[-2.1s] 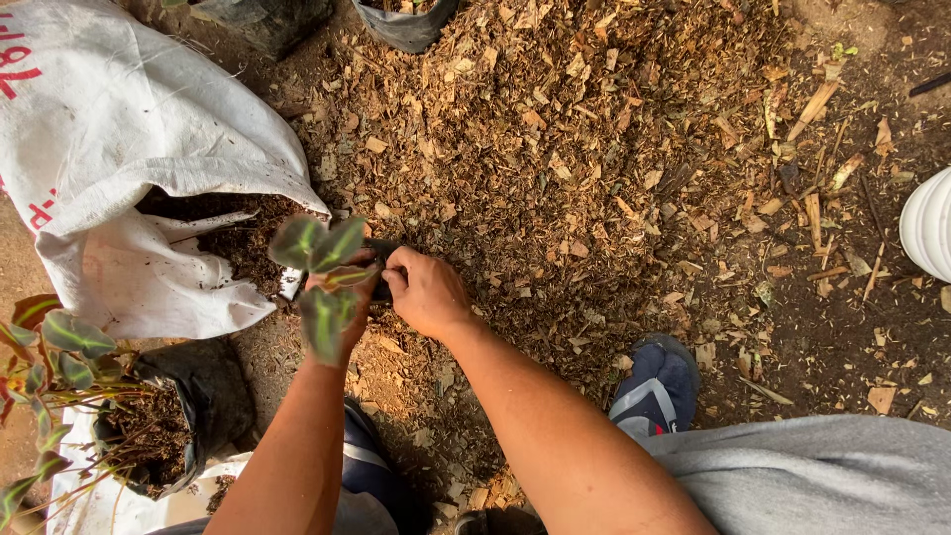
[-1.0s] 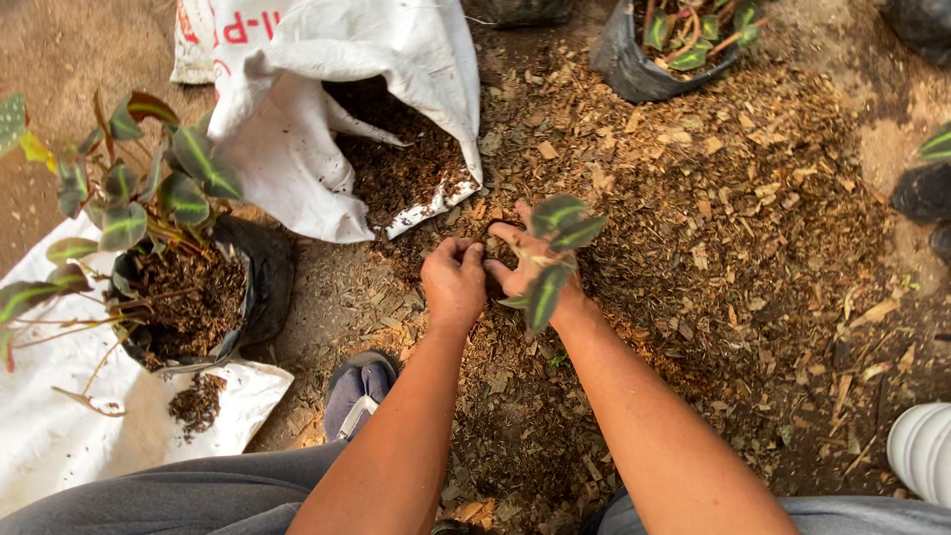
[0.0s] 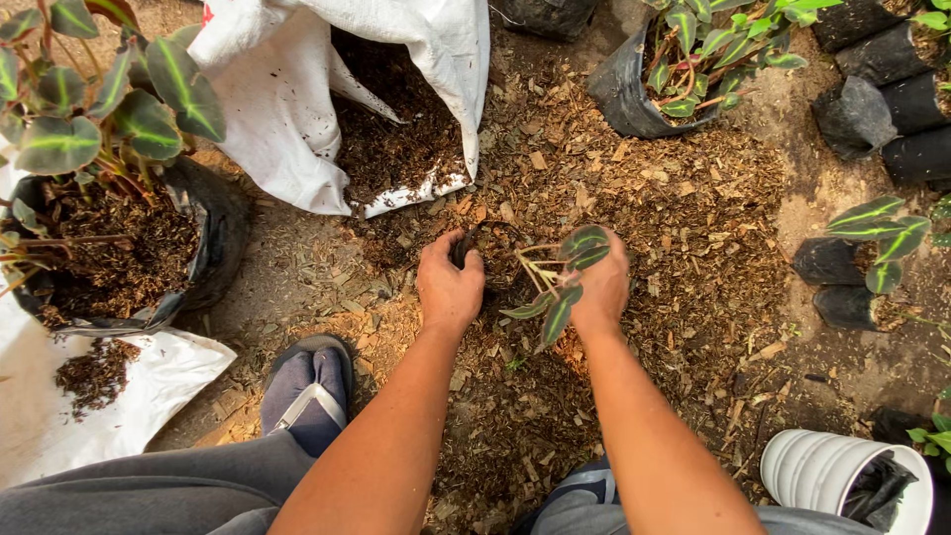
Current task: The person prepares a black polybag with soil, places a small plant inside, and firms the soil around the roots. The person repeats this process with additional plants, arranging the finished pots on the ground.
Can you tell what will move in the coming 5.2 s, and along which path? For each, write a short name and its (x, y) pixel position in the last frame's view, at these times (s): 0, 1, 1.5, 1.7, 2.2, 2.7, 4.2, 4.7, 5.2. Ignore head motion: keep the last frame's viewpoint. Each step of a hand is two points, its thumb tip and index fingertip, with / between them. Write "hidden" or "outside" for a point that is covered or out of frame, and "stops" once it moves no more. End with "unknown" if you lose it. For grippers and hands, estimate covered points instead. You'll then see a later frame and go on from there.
left hand: (472, 254)/(458, 237) (484, 277)/(458, 239) (477, 252)/(452, 223) (476, 250)/(454, 225) (478, 248)/(460, 229) (476, 248)/(460, 229) (485, 248)/(474, 236) (486, 248)/(480, 233) (469, 254)/(470, 233)
right hand: (579, 252)/(579, 238) (531, 271)/(522, 264) (523, 273)/(528, 239) (529, 278)/(523, 253) (529, 279)/(522, 269) (517, 289)/(509, 279) (519, 304)/(504, 297) (516, 313)/(506, 297) (510, 309)/(503, 294)

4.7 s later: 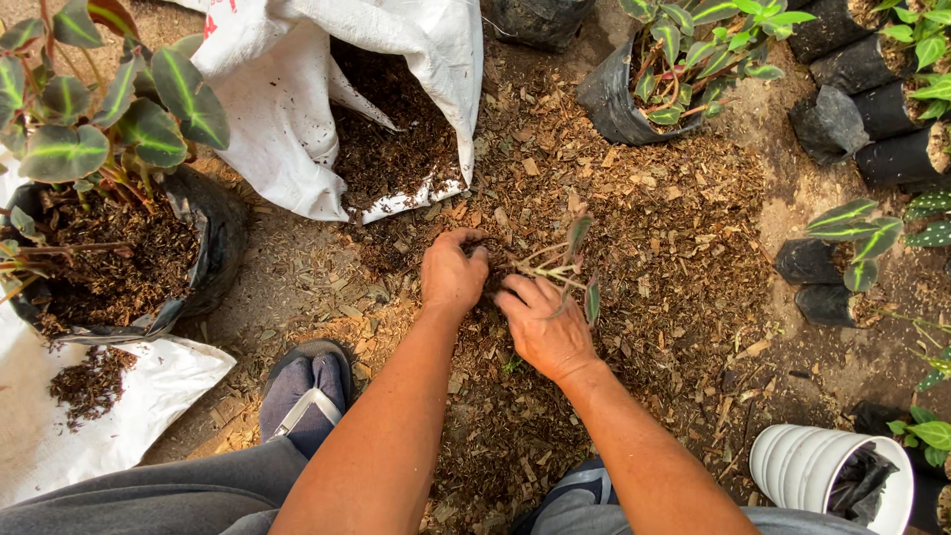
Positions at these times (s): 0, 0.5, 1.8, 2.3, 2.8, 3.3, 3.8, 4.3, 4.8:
small plant in black polybag: (505, 269) (500, 270) (572, 282) (637, 342) (688, 349) (693, 346) (762, 385) (792, 381) (823, 380)
left hand: (482, 252)/(476, 237) (465, 259)/(466, 238) (529, 245)/(553, 252) (585, 273)/(606, 281) (631, 281)/(640, 293) (671, 291)/(678, 303) (697, 325)/(681, 322) (618, 392)/(612, 326) (605, 401)/(588, 336)
right hand: (512, 316)/(502, 300) (506, 312)/(499, 298) (595, 341)/(637, 283) (682, 353)/(668, 311) (703, 369)/(707, 362) (655, 370)/(670, 368) (771, 398)/(760, 372) (785, 414)/(793, 391) (818, 401)/(812, 401)

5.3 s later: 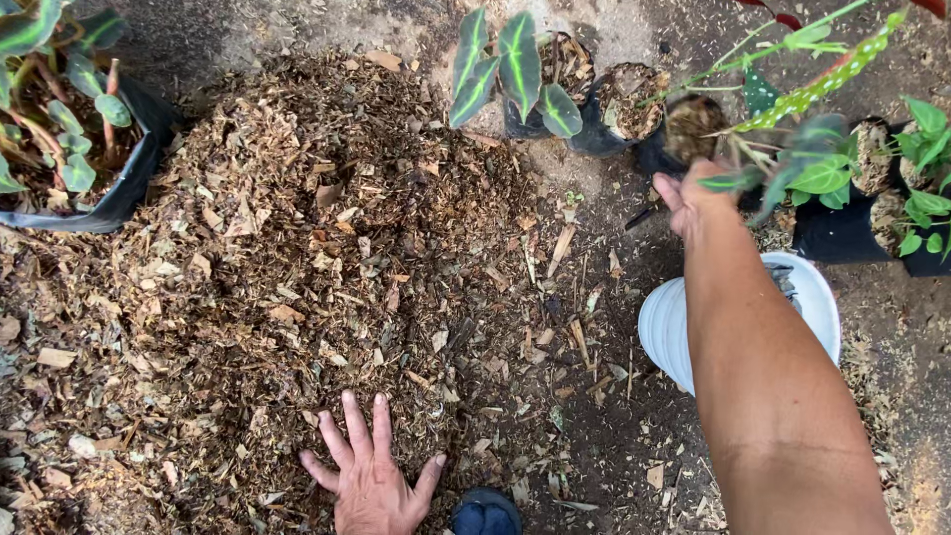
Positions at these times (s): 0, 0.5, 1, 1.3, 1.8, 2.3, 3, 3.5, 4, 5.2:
left hand: (437, 457)/(377, 396) (435, 456)/(375, 396) (430, 458)/(379, 386) (407, 469)/(379, 387) (274, 481)/(197, 469) (296, 447)/(250, 407) (268, 440)/(268, 404) (258, 491)/(275, 449) (268, 475)/(287, 467) (293, 498)/(214, 422)
right hand: (704, 162)/(708, 162) (673, 168)/(673, 160) (588, 224)/(599, 204) (539, 289)/(537, 248) (446, 436)/(490, 393) (391, 418)/(413, 371) (257, 487)/(321, 390) (329, 448)/(339, 389) (256, 518)/(247, 467) (316, 397)/(324, 359)

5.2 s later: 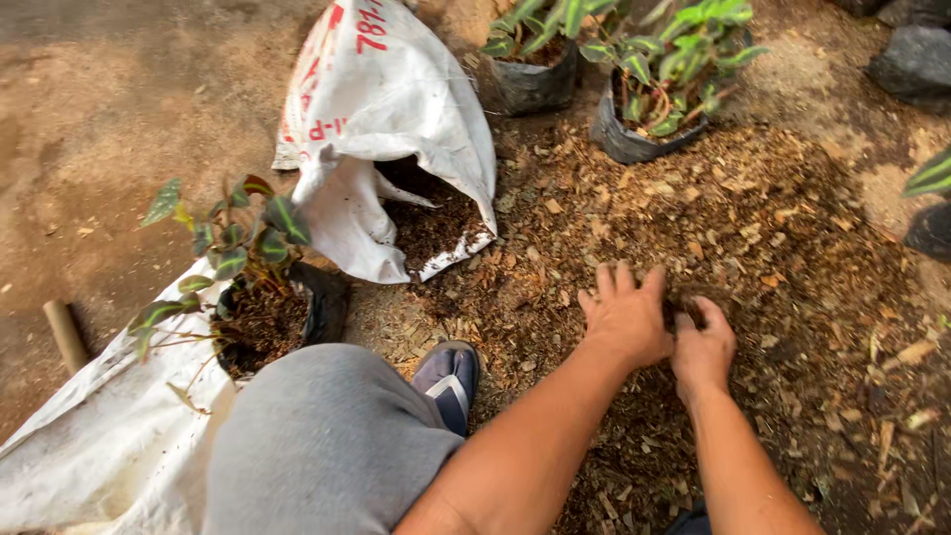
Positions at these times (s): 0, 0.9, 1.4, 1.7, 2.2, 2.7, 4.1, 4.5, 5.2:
seedling with green and red leaves: hidden hidden hidden hidden hidden hidden (247, 287) (263, 296) (271, 300)
left hand: (673, 333)/(658, 266) (594, 335)/(564, 313) (654, 325)/(651, 314) (693, 346)/(664, 329) (754, 193)/(750, 195) (328, 206)/(328, 219) (280, 340)/(273, 329) (302, 311)/(284, 306) (318, 321)/(300, 318)
right hand: (675, 308)/(681, 295) (685, 310)/(725, 319) (697, 346)/(699, 346) (664, 340)/(667, 334) (692, 322)/(697, 311) (602, 284)/(606, 270) (321, 325)/(335, 331) stops

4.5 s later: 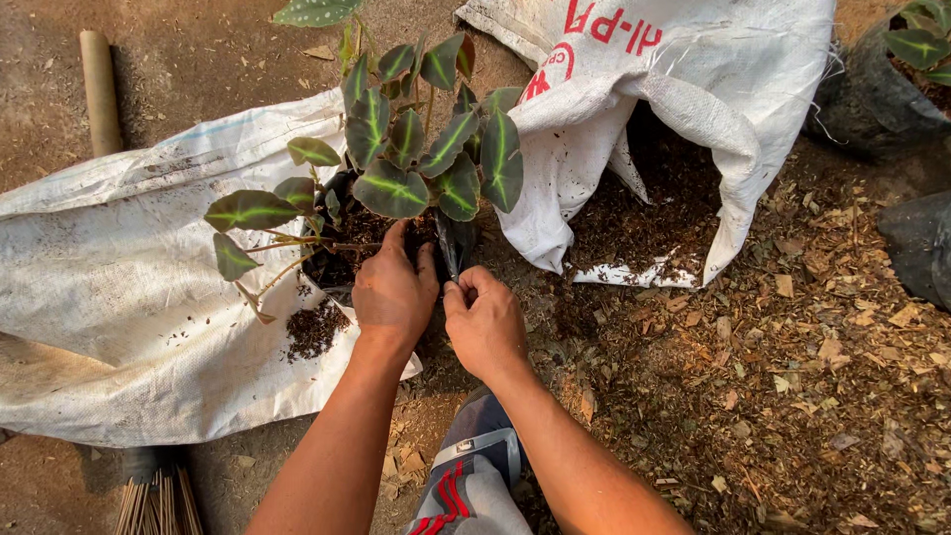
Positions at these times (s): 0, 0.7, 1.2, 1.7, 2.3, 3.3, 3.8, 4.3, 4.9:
seedling with green and red leaves: (389, 205) (395, 214) (400, 215) (325, 222) (318, 263) (477, 269) (479, 258) (502, 216) (773, 250)
left hand: (427, 248)/(404, 226) (437, 268)/(412, 246) (433, 275)/(405, 258) (395, 267)/(395, 245) (410, 281)/(402, 251) (414, 278)/(424, 238) (418, 253)/(426, 234) (467, 255)/(465, 229) (728, 307)/(719, 300)
right hand: (449, 287)/(459, 301) (448, 289)/(459, 300) (449, 290)/(462, 304) (459, 287)/(468, 279) (482, 325)/(482, 313) outside outside outside/(783, 527) (782, 534)/(776, 507)

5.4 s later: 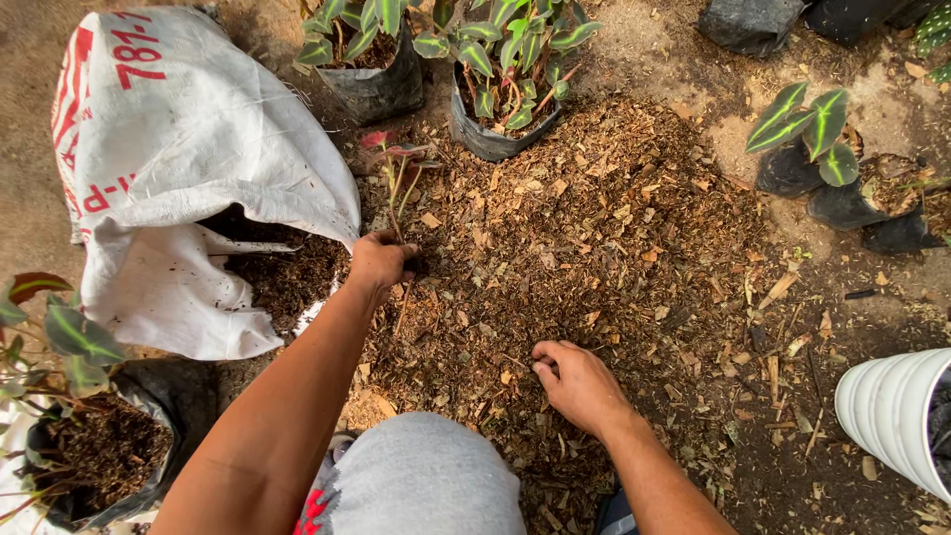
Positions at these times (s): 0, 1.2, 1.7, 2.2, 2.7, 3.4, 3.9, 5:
bare brown stem cutting: (401, 309) (399, 293) (381, 285) (412, 282) (402, 284) (446, 200) (210, 92) (114, 489)
left hand: (413, 244)/(399, 235) (412, 310)/(398, 304) (377, 290)/(377, 292) (351, 286)/(376, 281) (333, 318)/(349, 313) (452, 288)/(472, 271) (154, 205)/(193, 204) outside/(55, 521)
right hand: (539, 368)/(536, 356) (529, 389)/(531, 380) (527, 387)/(529, 383) (489, 339)/(474, 299) (472, 339)/(451, 317) (508, 352)/(477, 378) (513, 319)/(482, 330) (572, 343)/(570, 332)

